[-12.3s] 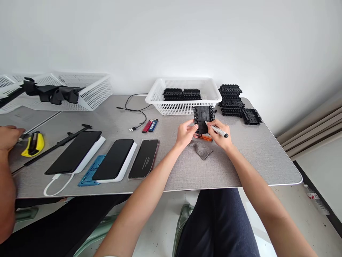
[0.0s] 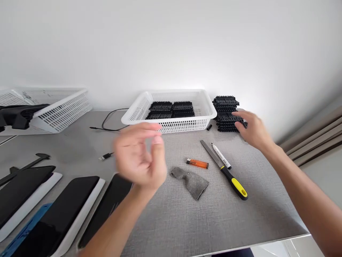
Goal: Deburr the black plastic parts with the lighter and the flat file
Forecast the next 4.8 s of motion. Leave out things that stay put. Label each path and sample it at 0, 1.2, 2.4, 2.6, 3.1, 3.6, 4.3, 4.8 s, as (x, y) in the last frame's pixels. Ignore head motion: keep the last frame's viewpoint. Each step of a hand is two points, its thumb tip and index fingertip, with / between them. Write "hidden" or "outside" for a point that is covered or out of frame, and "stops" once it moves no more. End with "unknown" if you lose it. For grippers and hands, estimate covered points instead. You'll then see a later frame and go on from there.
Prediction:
black plastic ribbed part: (229, 117) (196, 141) (202, 141) (207, 145) (211, 144) (205, 141) (210, 144) (206, 144)
orange lighter: (197, 163) (197, 163) (197, 165) (197, 169) (200, 168) (196, 163) (201, 164) (206, 160)
left hand: (161, 139)/(154, 131) (180, 149)/(187, 150) (190, 152)/(191, 146) (192, 155)/(197, 148) (193, 157)/(199, 149) (191, 152)/(192, 146) (192, 156)/(197, 148) (193, 155)/(195, 147)
right hand: (234, 123)/(232, 114) (200, 157)/(189, 153) (194, 156)/(192, 169) (196, 155)/(198, 172) (199, 157)/(201, 168) (195, 151)/(198, 163) (199, 154)/(201, 162) (206, 151)/(208, 157)

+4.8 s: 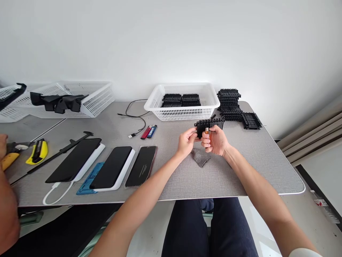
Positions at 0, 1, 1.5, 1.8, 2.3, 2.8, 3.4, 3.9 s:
orange lighter: (208, 137) (209, 138) (205, 141) (207, 139) (218, 134) (224, 131) (225, 126) hidden
right hand: (209, 130)/(210, 135) (209, 128)/(211, 137) (204, 133)/(206, 140) (206, 133)/(208, 138) (217, 127)/(219, 132) (225, 120)/(225, 129) (214, 123)/(219, 129) unknown

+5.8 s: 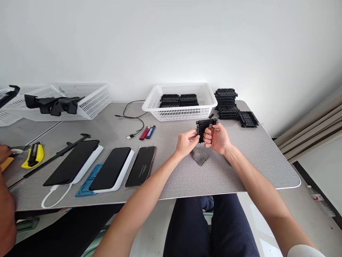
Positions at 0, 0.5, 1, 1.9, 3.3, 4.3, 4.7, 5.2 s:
black plastic ribbed part: (205, 128) (200, 125) (193, 107) (196, 118) (202, 119) (205, 119) (207, 119) (196, 115)
orange lighter: (212, 133) (211, 131) (216, 105) hidden (211, 126) (208, 129) (205, 131) (210, 120)
left hand: (200, 137)/(201, 138) (197, 132)/(197, 132) (197, 113)/(193, 113) (191, 120)/(189, 119) (196, 122)/(192, 121) (199, 123)/(195, 123) (199, 124)/(196, 123) (198, 125)/(188, 116)
right hand: (211, 126)/(212, 132) (211, 120)/(210, 130) (205, 105)/(210, 104) (207, 108)/(207, 115) (210, 119)/(211, 125) (206, 121)/(208, 127) (201, 121)/(203, 128) (203, 118)/(205, 119)

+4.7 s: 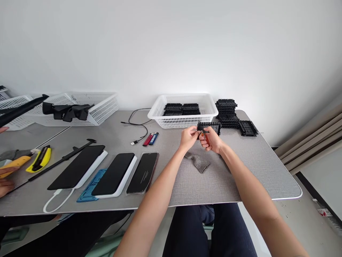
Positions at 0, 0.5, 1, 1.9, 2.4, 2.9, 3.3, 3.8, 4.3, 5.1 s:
black plastic ribbed part: (209, 128) (198, 124) (201, 126) (207, 126) (206, 128) (201, 126) (198, 122) (204, 123) (204, 121) (203, 120)
orange lighter: (206, 138) (212, 129) (215, 128) (208, 135) (210, 134) (211, 131) (214, 134) (223, 127) (217, 130) (207, 134)
left hand: (201, 132)/(198, 131) (200, 133)/(191, 124) (195, 125)/(197, 125) (203, 131)/(204, 128) (203, 131)/(203, 127) (199, 127)/(197, 125) (193, 125)/(193, 123) (187, 121)/(196, 124) (198, 127)/(195, 125) (197, 127)/(193, 124)
right hand: (203, 129)/(205, 136) (204, 126)/(207, 127) (208, 130)/(209, 130) (206, 128)/(208, 134) (209, 128)/(209, 132) (212, 120)/(210, 130) (215, 120)/(215, 130) (211, 126)/(220, 129) unknown

